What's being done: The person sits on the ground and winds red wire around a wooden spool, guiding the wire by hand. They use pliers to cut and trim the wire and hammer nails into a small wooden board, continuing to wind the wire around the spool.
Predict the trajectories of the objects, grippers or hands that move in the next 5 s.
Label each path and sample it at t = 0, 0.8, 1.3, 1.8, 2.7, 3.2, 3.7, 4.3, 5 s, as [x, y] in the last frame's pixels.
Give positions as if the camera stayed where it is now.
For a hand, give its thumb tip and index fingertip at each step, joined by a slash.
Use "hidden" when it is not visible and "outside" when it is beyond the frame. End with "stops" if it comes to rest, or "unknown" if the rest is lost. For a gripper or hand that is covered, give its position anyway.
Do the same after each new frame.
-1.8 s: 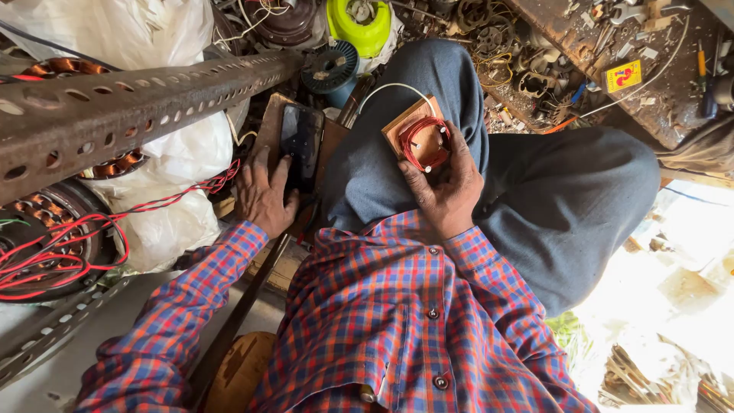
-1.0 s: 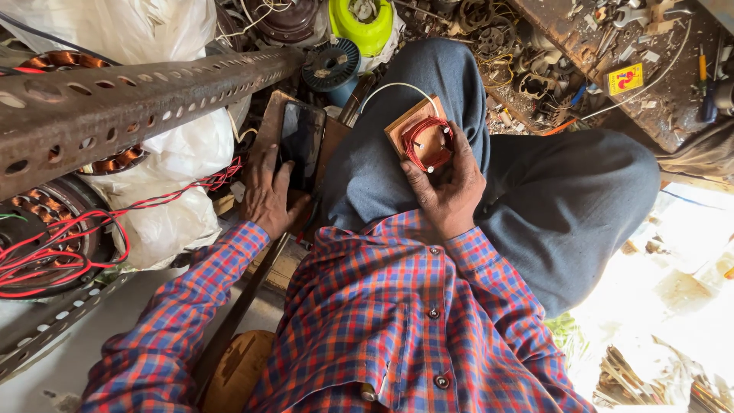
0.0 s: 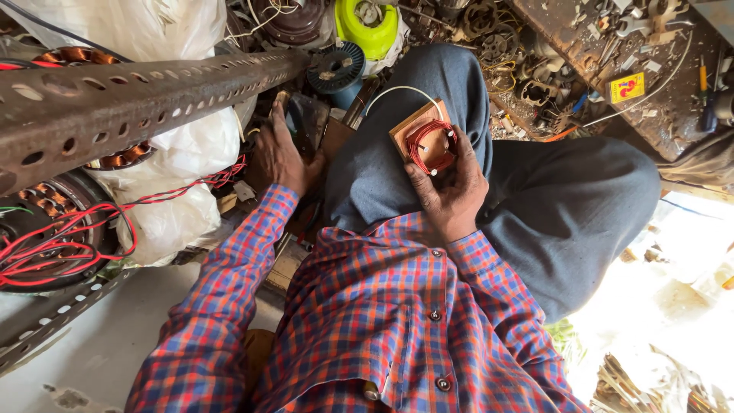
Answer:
red wire coil with white lead: [434, 147] [434, 145] [435, 146] [434, 145] [434, 145] [438, 140] [429, 131] [432, 136] [433, 145]
black smartphone: [306, 131] [303, 132] [302, 133] [301, 133] [302, 132] [297, 129] [286, 133] [287, 131] [294, 133]
left hand: [320, 154]/[272, 101] [312, 187]/[292, 136] [311, 188]/[284, 138] [309, 191]/[284, 141] [310, 183]/[287, 143] [304, 181]/[266, 122] [301, 182]/[257, 132] [302, 188]/[263, 133] [308, 160]/[273, 131]
right hand: [407, 167]/[455, 126] [408, 168]/[454, 126] [409, 168]/[453, 127] [408, 168]/[454, 126] [409, 166]/[454, 125] [415, 160]/[457, 122] [406, 155]/[445, 113] [410, 158]/[450, 120] [410, 167]/[453, 123]

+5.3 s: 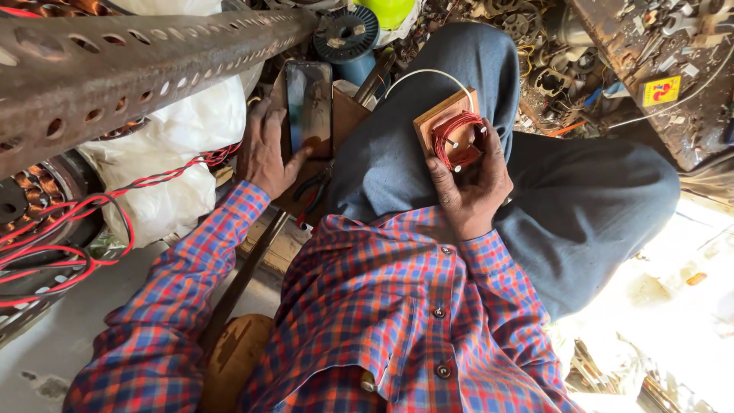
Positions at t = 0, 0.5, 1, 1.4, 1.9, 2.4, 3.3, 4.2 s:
small wooden board with nails: [450, 131] [448, 128] [448, 131] [471, 140] [471, 144] [478, 161] [466, 167] [462, 157]
red wire coil with white lead: [460, 140] [458, 139] [456, 142] [467, 152] [463, 151] [460, 156] [445, 170] [441, 159]
left hand: [309, 149]/[280, 108] [322, 157]/[309, 112] [351, 130]/[344, 83] [465, 137]/[469, 113] [459, 130]/[454, 115] [455, 138]/[456, 122] [447, 162]/[449, 140] [433, 146]/[431, 127]
right hand: [432, 163]/[483, 119] [428, 160]/[484, 119] [432, 160]/[483, 124] [433, 172]/[492, 133] [435, 179]/[496, 136] [474, 183]/[489, 161] [452, 181]/[460, 173] [457, 166]/[475, 144]

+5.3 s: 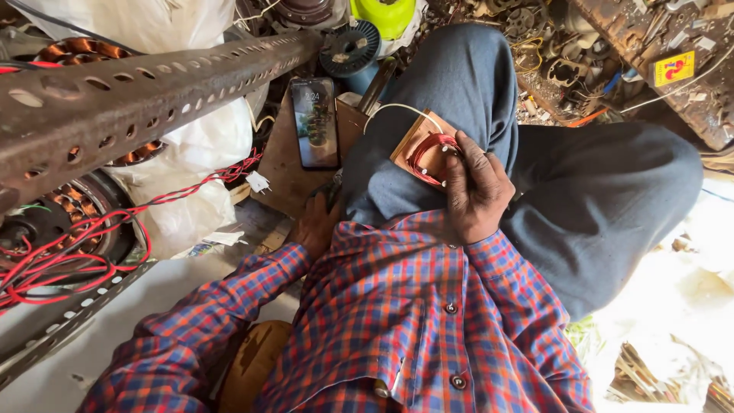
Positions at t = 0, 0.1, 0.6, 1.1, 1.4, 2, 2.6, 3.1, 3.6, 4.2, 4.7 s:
red-handled pliers: [330, 190] [330, 190] [317, 201] [319, 204] [320, 207] [323, 213] [323, 213] [323, 213] [323, 213] [321, 204] [319, 198]
left hand: [341, 223]/[342, 198] [334, 204]/[323, 195] [334, 232]/[334, 202] [323, 202]/[332, 188] [319, 198]/[322, 177] [299, 144]/[300, 109] [298, 165]/[303, 133] [308, 167]/[314, 134] [311, 172]/[317, 145] [331, 233]/[337, 201] [337, 224]/[328, 205]

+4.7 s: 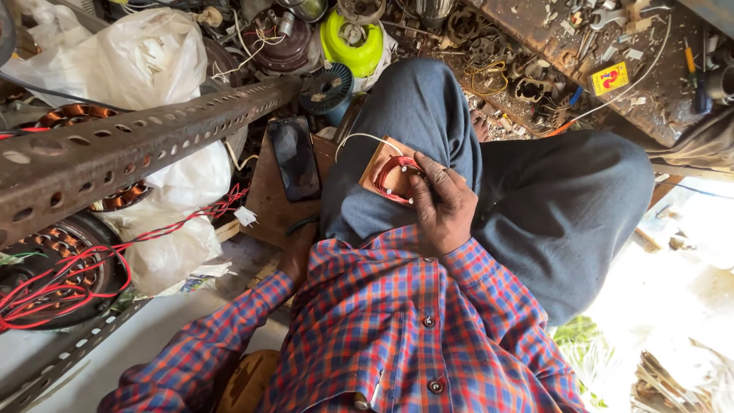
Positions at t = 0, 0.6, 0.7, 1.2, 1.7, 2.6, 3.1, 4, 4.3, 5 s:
small wooden board with nails: [396, 174] [399, 175] [399, 175] [397, 175] [403, 176] [409, 175] stops
red-handled pliers: [305, 227] [307, 241] [305, 243] [321, 252] [349, 202] [337, 166] [366, 180] [350, 153] [373, 187] [349, 202]
left hand: [325, 251]/[316, 233] [306, 261]/[304, 249] [298, 267]/[302, 259] [279, 267]/[279, 254] [326, 240]/[336, 225] [324, 207]/[328, 148] [337, 215]/[365, 161] [328, 188]/[320, 128] [323, 185]/[342, 139] [336, 218]/[344, 179]
right hand: [413, 177]/[420, 156] [416, 176]/[424, 155] [415, 177]/[423, 156] [414, 177]/[422, 156] [419, 181]/[429, 158] [388, 202]/[412, 147] [387, 203]/[415, 148] [387, 198]/[418, 143] stops

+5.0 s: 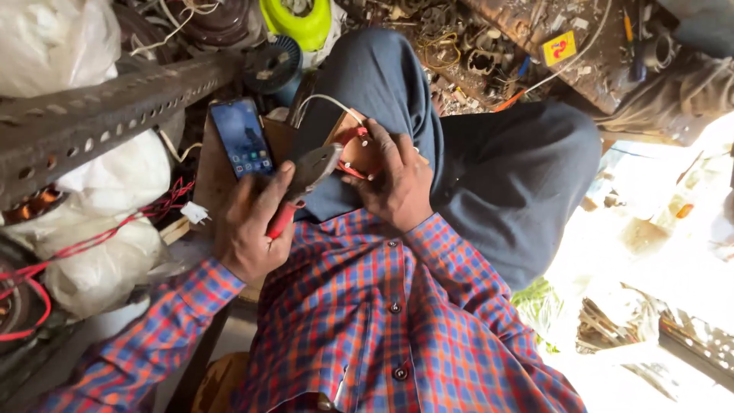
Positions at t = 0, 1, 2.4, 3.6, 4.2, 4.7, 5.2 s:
small wooden board with nails: [366, 151] [364, 154] [364, 148] [353, 159] [360, 164] [365, 167] [371, 165]
red wire coil with white lead: [359, 154] [358, 157] [358, 157] [354, 166] stops
red-handled pliers: [299, 189] [308, 182] [331, 158] [259, 235] hidden hidden hidden
left hand: [290, 206]/[293, 163] [297, 196]/[292, 156] [276, 163]/[306, 105] [254, 251]/[245, 216] [319, 162]/[315, 150] [346, 160]/[344, 140] [339, 155]/[341, 132]
right hand: [343, 179]/[373, 118] [340, 181]/[372, 122] [341, 179]/[369, 122] [343, 185]/[365, 135] [347, 194]/[365, 137] [352, 206]/[377, 135] [403, 163]/[403, 154]

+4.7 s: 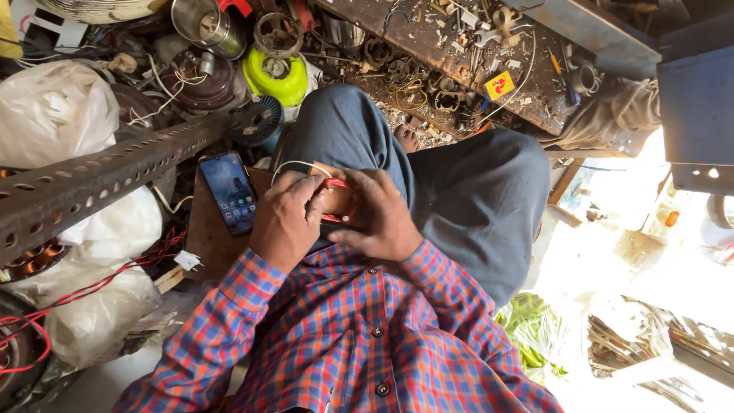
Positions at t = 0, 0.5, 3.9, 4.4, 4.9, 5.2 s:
small wooden board with nails: [342, 198] [348, 197] [349, 172] [349, 179] [348, 186] [358, 207]
red wire coil with white lead: [335, 200] [335, 200] [335, 181] [336, 193] [337, 204] [365, 233]
right hand: [334, 235]/[348, 169] [378, 192]/[376, 183] [343, 196]/[348, 189] unknown

